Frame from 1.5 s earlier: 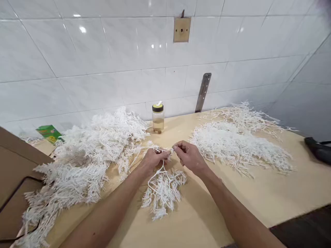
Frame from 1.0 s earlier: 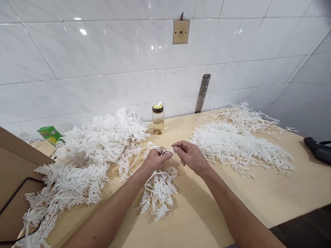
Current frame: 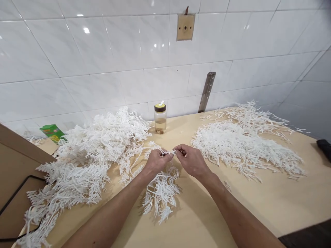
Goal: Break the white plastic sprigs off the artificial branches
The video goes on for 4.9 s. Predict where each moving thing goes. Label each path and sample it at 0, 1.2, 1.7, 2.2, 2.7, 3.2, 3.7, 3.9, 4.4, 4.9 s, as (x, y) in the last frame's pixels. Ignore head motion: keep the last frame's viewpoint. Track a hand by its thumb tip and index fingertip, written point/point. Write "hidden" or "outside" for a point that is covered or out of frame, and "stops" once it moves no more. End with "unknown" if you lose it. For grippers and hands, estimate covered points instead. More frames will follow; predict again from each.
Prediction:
white plastic branch with sprigs: (161, 185) (162, 184) (163, 186) (162, 183) (162, 183) (163, 185) (163, 184) (162, 182) (162, 182) (158, 177)
left hand: (175, 154)/(168, 159) (174, 149)/(167, 157) (175, 152)/(166, 161) (174, 150)/(164, 157) (171, 150)/(168, 156) (174, 151)/(167, 159) (171, 148)/(164, 158) (170, 147)/(163, 158) (170, 149)/(165, 156) (161, 143)/(156, 152)
right hand: (178, 152)/(174, 152) (174, 149)/(173, 153) (176, 150)/(174, 153) (185, 145)/(184, 147) (173, 150)/(174, 154) (174, 151)/(172, 154) (189, 144)/(188, 145) (173, 151)/(171, 151) (171, 154)/(172, 157) (171, 164)/(171, 165)

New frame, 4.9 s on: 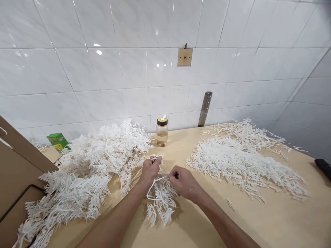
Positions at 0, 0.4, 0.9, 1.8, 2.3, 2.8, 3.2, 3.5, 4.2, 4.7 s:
white plastic branch with sprigs: (160, 192) (163, 193) (166, 196) (162, 191) (164, 194) (163, 195) (162, 191) (163, 193) (168, 187) (162, 175)
left hand: (164, 156)/(158, 165) (169, 157)/(164, 166) (169, 159)/(166, 168) (165, 155)/(161, 164) (167, 157)/(164, 166) (166, 156)/(161, 165) (169, 158)/(168, 164) (176, 162)/(173, 167) (177, 170)/(178, 171) (166, 154)/(165, 159)
right hand: (173, 178)/(173, 180) (200, 155)/(200, 154) (171, 164)/(172, 170) (201, 155)/(202, 155) (167, 168)/(168, 164) (165, 175)/(162, 179) (194, 154)/(195, 157) (187, 157)/(185, 156) (179, 146)/(184, 151) (172, 161)/(174, 165)

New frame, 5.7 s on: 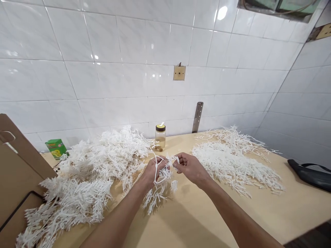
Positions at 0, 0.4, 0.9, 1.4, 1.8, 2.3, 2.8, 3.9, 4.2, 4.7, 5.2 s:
white plastic branch with sprigs: (161, 179) (161, 176) (168, 171) (162, 179) (154, 177) (155, 178) (156, 183) (161, 184) stops
left hand: (170, 160)/(167, 162) (171, 158)/(169, 159) (172, 162)/(172, 162) (171, 157)/(167, 164) (170, 161)/(166, 163) (171, 163)/(166, 167) (172, 168)/(166, 172) (173, 167)/(169, 173) (174, 167)/(168, 172) (174, 169)/(168, 174) (172, 167)/(168, 173)
right hand: (173, 164)/(175, 162) (173, 157)/(174, 156) (172, 158)/(177, 161) (171, 160)/(173, 160) (168, 161)/(166, 161) (171, 161)/(171, 165) (175, 165)/(173, 170) (174, 167)/(174, 171) (175, 169)/(174, 171) (178, 165)/(176, 169) (176, 165)/(173, 162)

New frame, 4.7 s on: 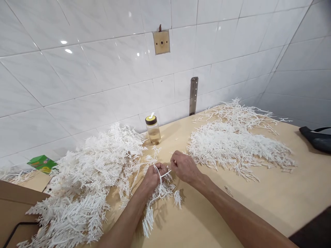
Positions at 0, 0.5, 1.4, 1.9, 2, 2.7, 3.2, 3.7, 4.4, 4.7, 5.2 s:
left hand: (171, 169)/(165, 175) (168, 167)/(165, 173) (168, 163)/(167, 167) (166, 161)/(165, 169) (168, 165)/(166, 169) (171, 167)/(165, 173) (167, 165)/(163, 169) (169, 167)/(163, 171) stops
right hand: (175, 160)/(174, 165) (172, 163)/(169, 159) (185, 151)/(183, 149) (170, 163)/(171, 170) (172, 162)/(173, 168) (191, 151)/(188, 153) (168, 167)/(168, 170) (170, 167)/(170, 170) (172, 167)/(171, 168) stops

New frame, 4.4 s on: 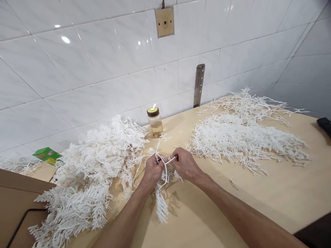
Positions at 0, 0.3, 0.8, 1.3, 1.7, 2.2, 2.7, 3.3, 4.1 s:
right hand: (174, 159)/(173, 160) (174, 157)/(173, 159) (173, 157)/(173, 161) (173, 163)/(174, 164) (175, 163)/(172, 165) (181, 155)/(181, 159) (176, 151)/(173, 150) (178, 156)/(177, 160) (171, 158)/(173, 159)

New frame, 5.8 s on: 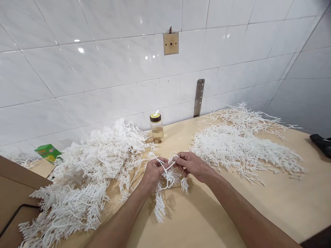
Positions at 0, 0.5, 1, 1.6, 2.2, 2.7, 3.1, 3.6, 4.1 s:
white plastic branch with sprigs: (167, 179) (163, 179) (164, 181) (165, 188) (165, 185) (164, 188) (165, 185) (165, 184) (162, 184)
left hand: (174, 163)/(170, 165) (171, 161)/(168, 163) (175, 162)/(169, 165) (176, 167)/(170, 174) (175, 163)/(169, 166) (175, 165)/(170, 173) (171, 161)/(168, 169) (174, 162)/(170, 165) (170, 162)/(167, 167)
right hand: (172, 158)/(177, 165) (174, 160)/(176, 166) (172, 160)/(174, 165) (183, 154)/(182, 158) (168, 162)/(170, 165) (178, 156)/(176, 161) (183, 151)/(182, 153) (173, 162)/(171, 165) (193, 149)/(192, 151)

